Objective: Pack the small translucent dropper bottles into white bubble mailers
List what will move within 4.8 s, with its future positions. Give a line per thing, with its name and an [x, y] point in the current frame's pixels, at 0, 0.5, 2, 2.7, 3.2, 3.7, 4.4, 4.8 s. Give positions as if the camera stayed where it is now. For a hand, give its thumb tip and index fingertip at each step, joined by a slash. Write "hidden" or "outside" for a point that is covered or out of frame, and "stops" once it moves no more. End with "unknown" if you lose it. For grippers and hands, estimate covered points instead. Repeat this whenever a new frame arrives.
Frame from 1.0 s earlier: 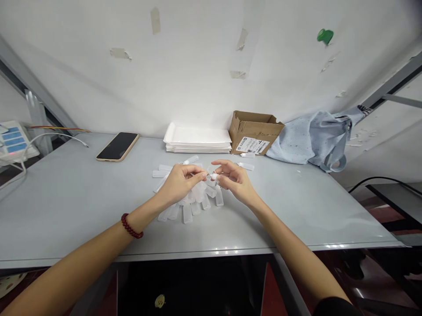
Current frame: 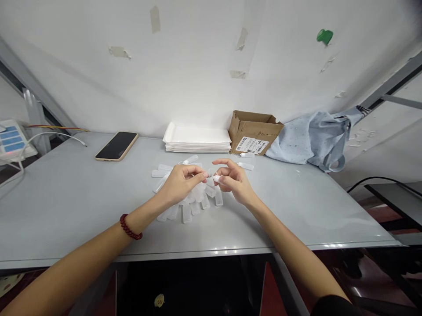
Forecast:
small translucent dropper bottle: [221, 179] [220, 181] [220, 183] [215, 172] [196, 171] [196, 171] hidden hidden
small translucent dropper bottle: [247, 166] [247, 166] [247, 166] [247, 166] [244, 165] [246, 167] [226, 169] [221, 165]
left hand: [209, 174]/[207, 182] [209, 176]/[208, 185] [210, 179]/[209, 189] [203, 167]/[200, 177] [182, 167]/[178, 174] unknown
right hand: [219, 179]/[214, 164] [218, 182]/[212, 167] [218, 183]/[212, 171] [220, 171]/[218, 162] [249, 170]/[244, 164] [252, 171]/[247, 166] [231, 175]/[229, 170] [225, 171]/[223, 167]

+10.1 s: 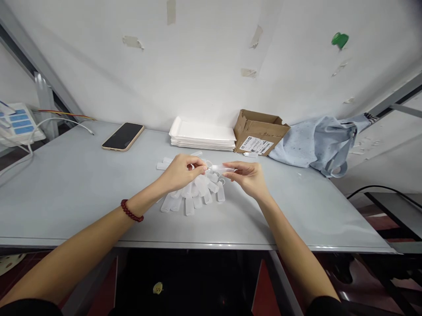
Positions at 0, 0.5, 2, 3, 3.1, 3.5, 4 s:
small translucent dropper bottle: [222, 169] [223, 165] [221, 165] [198, 159] [198, 159] hidden hidden
small translucent dropper bottle: [251, 154] [251, 154] [251, 154] [250, 155] [250, 156] [249, 158] [230, 162]
left hand: [206, 167]/[207, 173] [206, 159]/[204, 172] [206, 158]/[204, 173] [185, 163]/[180, 172] [184, 162]/[177, 171] [184, 159]/[175, 166] [196, 160]/[195, 164]
right hand: [222, 174]/[221, 165] [224, 171]/[224, 162] [222, 170]/[222, 163] [253, 161]/[249, 151] [251, 161]/[249, 152] [253, 162]/[247, 156] [230, 162]/[225, 159]

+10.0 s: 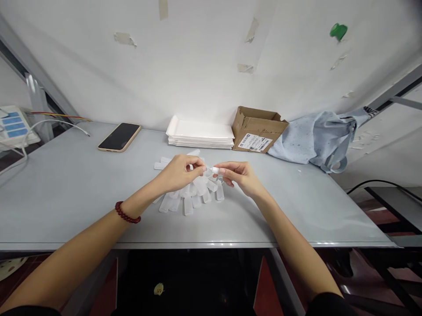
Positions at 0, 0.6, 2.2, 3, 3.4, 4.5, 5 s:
small translucent dropper bottle: [220, 172] [220, 174] [196, 156] [196, 156] [196, 156] hidden hidden
white bubble mailer: [200, 130] [200, 130] [200, 130] [200, 130] [196, 128] [228, 158] [227, 161]
left hand: [206, 167]/[206, 175] [206, 170]/[207, 178] [185, 152]/[184, 159] [173, 152]/[168, 160] [175, 150]/[168, 161] [201, 163]/[203, 155] [205, 167]/[200, 167]
right hand: [221, 170]/[212, 169] [221, 171]/[212, 172] [228, 159]/[223, 161] [221, 149]/[219, 147] [211, 137]/[212, 138] [220, 170]/[218, 145] [223, 166]/[217, 146]

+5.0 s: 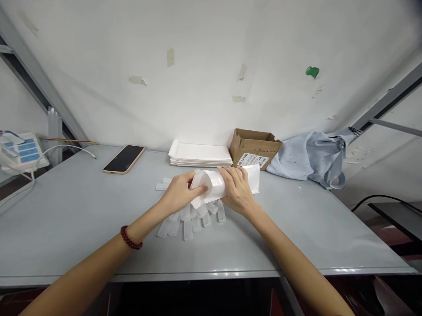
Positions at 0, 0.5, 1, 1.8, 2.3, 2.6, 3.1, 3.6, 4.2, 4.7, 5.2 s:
white bubble mailer: [226, 183] [238, 179] [234, 183] [236, 182] [235, 182] stops
small translucent dropper bottle: hidden hidden hidden [201, 203] [204, 199] [199, 182] [203, 182] hidden hidden hidden hidden
small translucent dropper bottle: hidden hidden hidden hidden hidden hidden hidden hidden [182, 214] [184, 211] [196, 190]
left hand: [205, 187]/[200, 188] [191, 183]/[190, 179] [199, 181]/[199, 173] [193, 201]/[199, 199] [193, 200]/[194, 198] [191, 185]/[189, 184] [198, 184]/[203, 184] [199, 185]/[204, 191] [192, 189]/[187, 190] [189, 214]/[169, 206] [195, 187]/[192, 189]
right hand: [222, 186]/[216, 167] [230, 181]/[228, 165] [227, 187]/[221, 171] [227, 184]/[225, 168] [227, 187]/[222, 171] [225, 190]/[219, 173] [225, 191]/[217, 175] [224, 191]/[216, 175] [228, 188]/[220, 172] stops

